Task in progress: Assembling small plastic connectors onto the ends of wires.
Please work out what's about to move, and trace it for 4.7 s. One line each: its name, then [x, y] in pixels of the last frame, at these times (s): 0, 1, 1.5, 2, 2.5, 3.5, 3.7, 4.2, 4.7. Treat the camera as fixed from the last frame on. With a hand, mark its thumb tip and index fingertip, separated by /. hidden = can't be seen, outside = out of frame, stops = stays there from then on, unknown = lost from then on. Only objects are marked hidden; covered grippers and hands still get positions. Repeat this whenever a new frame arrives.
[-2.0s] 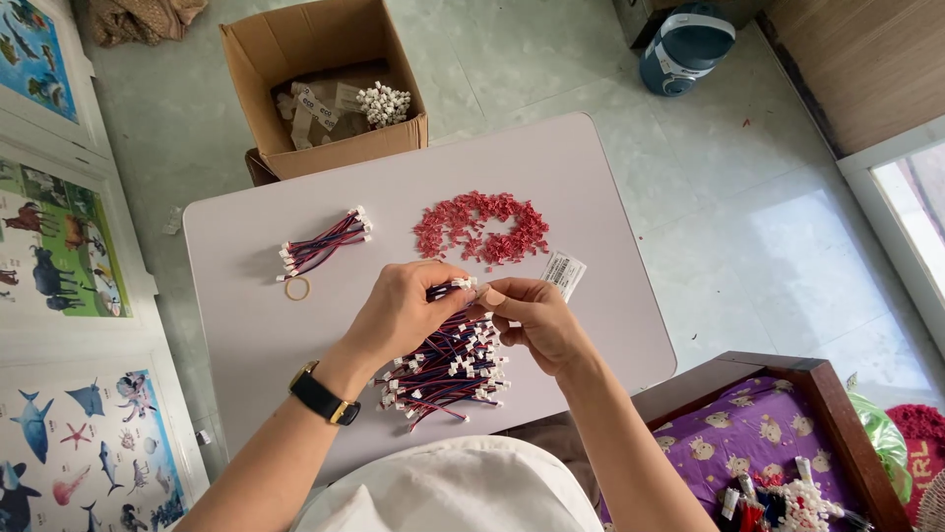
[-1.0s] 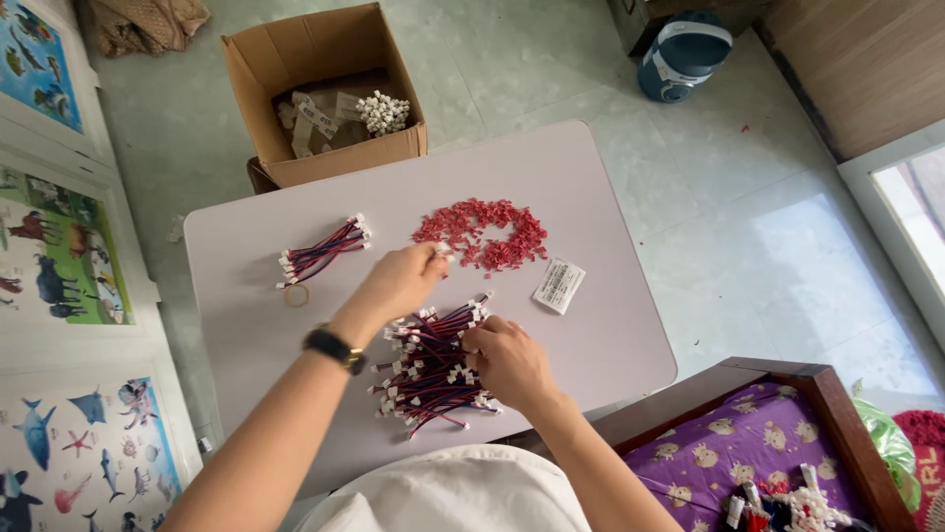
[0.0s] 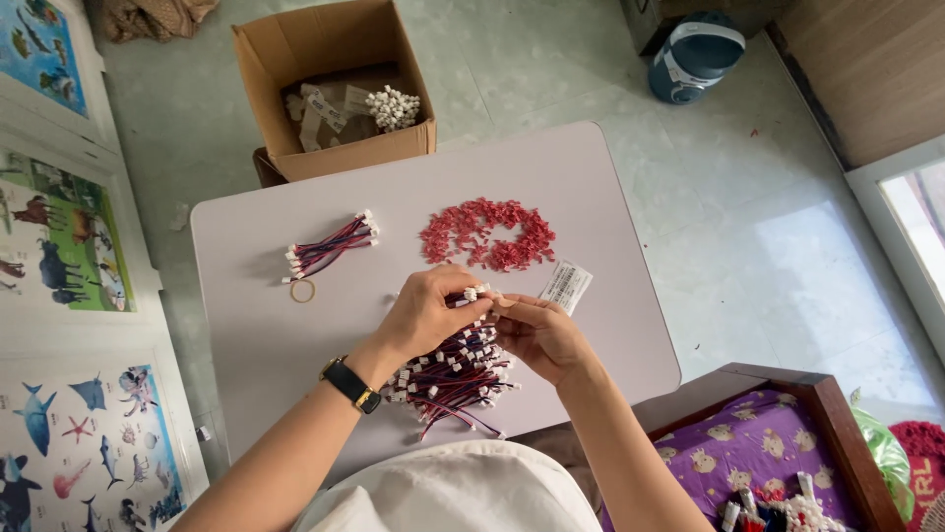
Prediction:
bunch of red-and-blue wires with white plugs: [467, 296] [458, 295] [452, 271] [360, 242] [341, 271] [474, 266] [467, 263] [454, 277] [457, 288]
single red-and-blue wire with white plugs: hidden [378, 278] [378, 278] [358, 337] [377, 313] [463, 301] [462, 299] hidden hidden
left hand: [488, 305]/[488, 298] [482, 305]/[482, 303] [485, 295]/[479, 288] [376, 220]/[382, 249] [369, 289]/[354, 303] [477, 281]/[468, 282] [479, 275]/[472, 275] [463, 288]/[473, 280] [465, 299]/[474, 284]
right hand: [500, 301]/[493, 301] [495, 302]/[489, 310] [477, 290]/[473, 298] [429, 324]/[432, 313] [394, 355]/[394, 333] [488, 285]/[482, 293] [484, 281]/[481, 287] [485, 288]/[489, 269] [487, 281]/[479, 290]

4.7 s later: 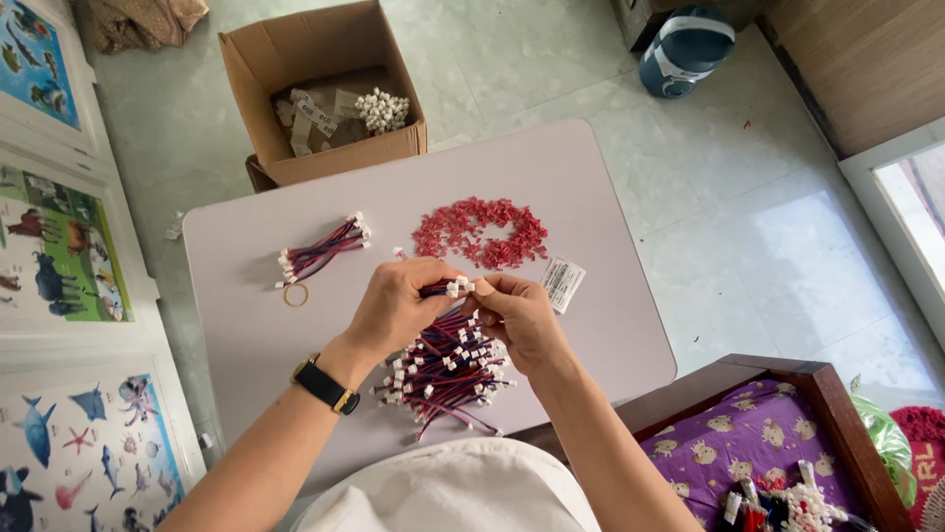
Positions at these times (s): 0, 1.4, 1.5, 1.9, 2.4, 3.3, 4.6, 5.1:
bunch of red-and-blue wires with white plugs: [447, 288] [478, 265] [483, 268] [457, 246] [452, 249] [466, 270] [458, 283] [450, 280]
left hand: [456, 299]/[465, 283] [469, 272]/[469, 265] [473, 273]/[473, 265] [460, 260]/[451, 262] [452, 264]/[447, 258] [488, 292]/[478, 297] [472, 298]/[474, 295] [476, 295]/[478, 294]
right hand: [479, 280]/[471, 289] [465, 369]/[468, 359] [469, 354]/[464, 345] [499, 303]/[492, 302] [498, 294]/[489, 296] [495, 289]/[488, 297] stops

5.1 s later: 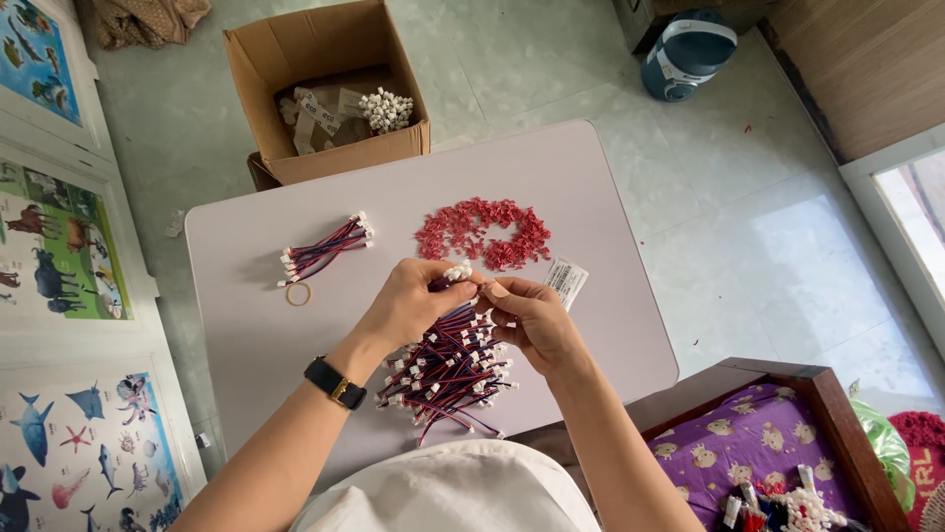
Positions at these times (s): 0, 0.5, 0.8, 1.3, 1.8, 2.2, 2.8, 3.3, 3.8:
bunch of red-and-blue wires with white plugs: [450, 276] [434, 243] [440, 232] [469, 248] [467, 250] [460, 263] [461, 268] [442, 257] [418, 238]
single red-and-blue wire with white plugs: hidden hidden [472, 353] [485, 310] [467, 290] [477, 285] [480, 283] [469, 281] [404, 292]
left hand: [476, 291]/[478, 290] [444, 253]/[450, 273] [444, 247]/[446, 251] [454, 258]/[453, 250] [492, 260]/[485, 273] [475, 281]/[473, 277] [478, 285]/[471, 282] [478, 280]/[466, 280] [430, 248]/[438, 267]
right hand: [490, 285]/[482, 292] [473, 339]/[472, 329] [466, 361]/[469, 350] [495, 297]/[495, 295] [493, 268]/[490, 270] [489, 282]/[500, 265] [491, 277]/[485, 282] [482, 278]/[478, 286] [495, 385]/[497, 376]

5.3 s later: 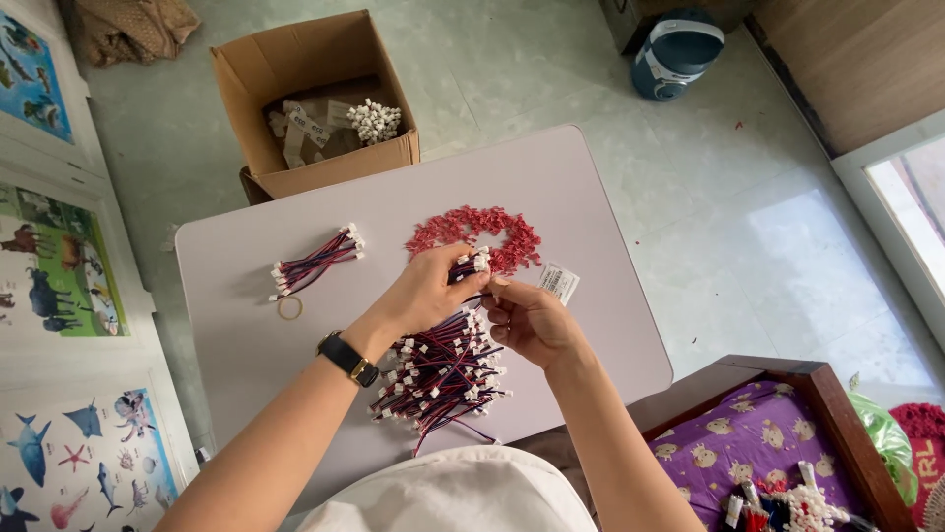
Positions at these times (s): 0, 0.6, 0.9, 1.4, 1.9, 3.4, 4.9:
bunch of red-and-blue wires with white plugs: [470, 265] [447, 279] [451, 284] [450, 265] [453, 257] [448, 282] [498, 269]
left hand: [481, 278]/[481, 270] [470, 295]/[467, 281] [465, 296]/[471, 287] [477, 290]/[473, 284] [452, 274]/[447, 267] [460, 296]/[472, 278] [489, 282]/[495, 266]
right hand: [496, 277]/[486, 285] [493, 295]/[483, 276] [485, 292]/[478, 295] [478, 286]/[473, 291] [478, 332]/[472, 331] [485, 286]/[478, 285] [500, 344]/[496, 328]

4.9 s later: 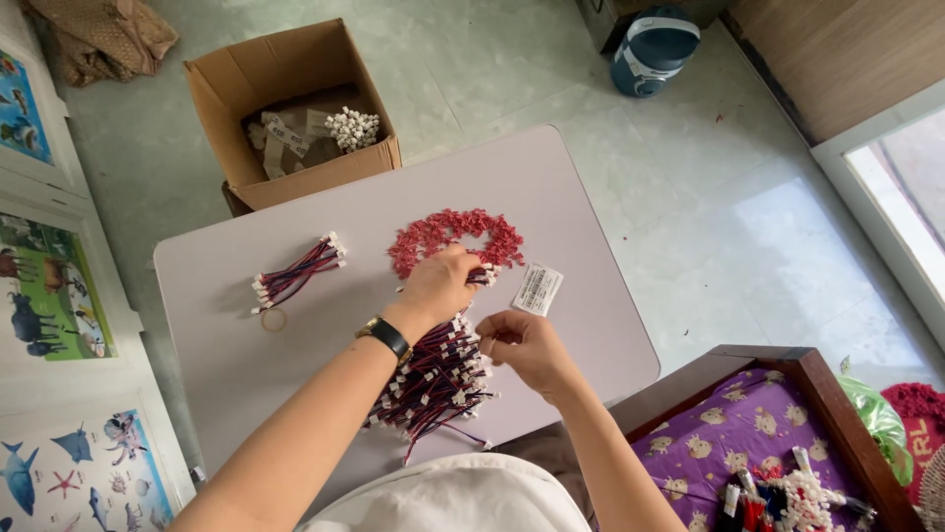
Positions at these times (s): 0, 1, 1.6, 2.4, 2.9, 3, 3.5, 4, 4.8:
bunch of red-and-blue wires with white plugs: [480, 275] [448, 297] [435, 303] [429, 301] [444, 289] [432, 265] [472, 269] [450, 282] [437, 310]
left hand: [471, 288]/[477, 273] [472, 307]/[470, 293] [446, 312]/[458, 292] [441, 314]/[448, 302] [460, 310]/[448, 312] [439, 284]/[441, 299] [462, 280]/[456, 272] [480, 294]/[465, 311] [460, 315]/[445, 326]
right hand: [482, 350]/[478, 335] [482, 298]/[476, 299] [464, 300]/[462, 302] [463, 298]/[459, 303] [465, 296]/[467, 297] [499, 319]/[492, 311] [498, 351]/[489, 343] [480, 303]/[473, 306] [473, 313]/[468, 318]

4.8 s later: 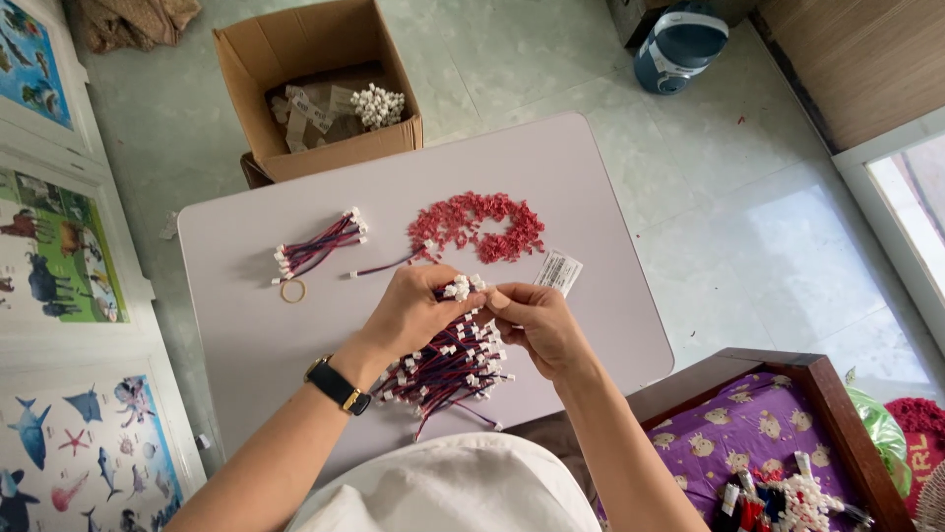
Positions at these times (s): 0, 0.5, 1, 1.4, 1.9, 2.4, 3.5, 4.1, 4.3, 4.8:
bunch of red-and-blue wires with white plugs: [458, 290] [452, 293] [440, 283] [401, 268] [385, 259] [416, 278] [438, 308] [428, 304] [431, 306] [414, 292]
single red-and-blue wire with white plugs: [390, 265] [390, 265] [390, 265] [399, 279] [411, 297] [475, 256] hidden hidden hidden hidden
left hand: [481, 296]/[465, 306] [478, 298]/[464, 309] [453, 295]/[438, 301] [394, 284]/[385, 277] [423, 270]/[416, 282] [405, 291]/[409, 273] [464, 314]/[459, 308] [451, 313]/[448, 312] [447, 307]/[454, 308] [438, 312]/[430, 327]
right hand: [491, 295]/[485, 300] [486, 293]/[481, 299] [465, 290]/[465, 290] [497, 289]/[492, 287] [420, 314]/[409, 307] [503, 281]/[502, 262] [475, 302]/[472, 304] [466, 299]/[461, 307] [465, 294]/[457, 300] [460, 294]/[452, 302]

